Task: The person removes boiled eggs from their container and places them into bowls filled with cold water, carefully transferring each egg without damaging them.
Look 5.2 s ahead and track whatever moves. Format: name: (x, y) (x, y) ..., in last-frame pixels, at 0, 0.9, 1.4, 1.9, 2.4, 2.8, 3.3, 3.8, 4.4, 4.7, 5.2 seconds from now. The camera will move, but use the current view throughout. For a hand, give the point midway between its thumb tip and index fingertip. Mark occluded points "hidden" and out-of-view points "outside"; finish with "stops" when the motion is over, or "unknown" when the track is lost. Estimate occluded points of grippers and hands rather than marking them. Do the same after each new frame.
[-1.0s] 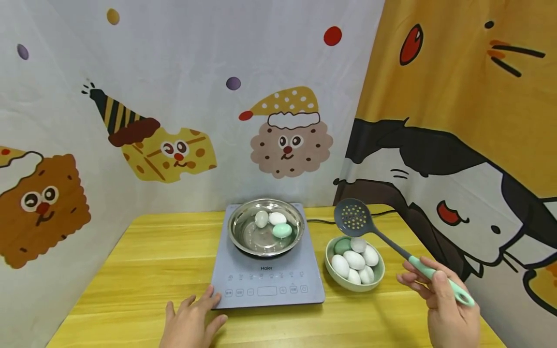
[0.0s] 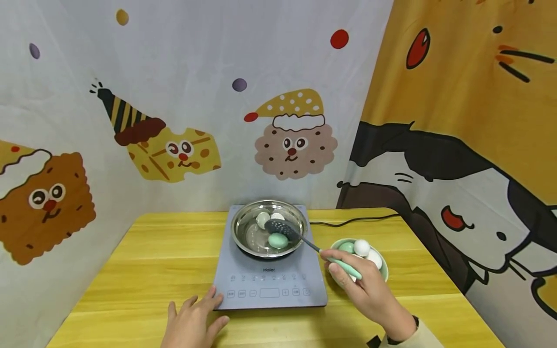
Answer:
slotted spoon with mint handle: (310, 244) (305, 247) (305, 247) (315, 245) (326, 247) (350, 265) (362, 277) (361, 276) (356, 262) (326, 233) (300, 237)
mint green egg: (278, 241) (256, 238) (257, 233) (283, 227) (299, 227) (321, 240) (336, 247) (342, 247) stops
white egg: (278, 217) (278, 217) (278, 217) (278, 217) (278, 217) (278, 217) (278, 217) (278, 217) (278, 217) (278, 217) (274, 232)
right hand: (329, 261) (335, 244) (337, 246) (346, 247) (366, 251) (394, 277) (410, 298) (410, 308) (396, 278) (348, 250) (316, 259)

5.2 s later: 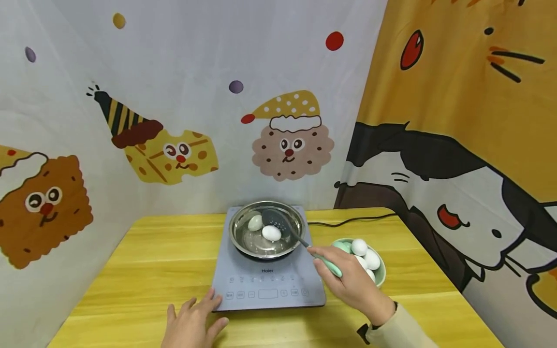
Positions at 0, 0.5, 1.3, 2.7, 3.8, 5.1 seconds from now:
slotted spoon with mint handle: (298, 237) (294, 251) (327, 246) (438, 295) (417, 253) (285, 232)
white egg: (272, 233) (254, 246) (290, 231) (363, 266) (355, 263) (355, 263)
pale grey egg: (255, 222) (255, 222) (255, 222) (255, 222) (255, 222) (250, 244)
right hand: (313, 259) (318, 265) (365, 248) (487, 296) (430, 215) (306, 236)

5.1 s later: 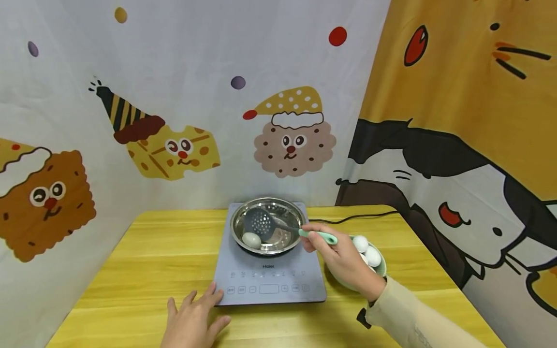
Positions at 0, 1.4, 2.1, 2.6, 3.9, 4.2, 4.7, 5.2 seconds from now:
slotted spoon with mint handle: (286, 228) (347, 239) (431, 264) (444, 275) (440, 282) (444, 283) (446, 283) (443, 264)
pale grey egg: (252, 240) (296, 233) (363, 249) (379, 259) (379, 263) stops
right hand: (308, 233) (388, 236) (478, 265) (489, 281) (475, 300) (479, 302) (482, 301) (479, 283)

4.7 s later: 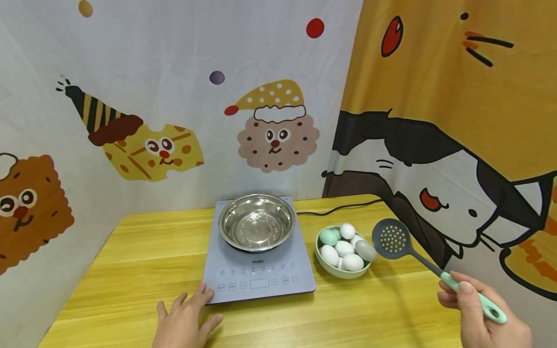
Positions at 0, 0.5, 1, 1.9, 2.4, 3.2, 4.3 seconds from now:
slotted spoon with mint handle: (427, 264) (424, 246) (415, 220) (395, 220) (387, 220) (389, 235) (386, 238)
right hand: (460, 278) (456, 262) (445, 228) (426, 222) (414, 222) (417, 259) (421, 272)

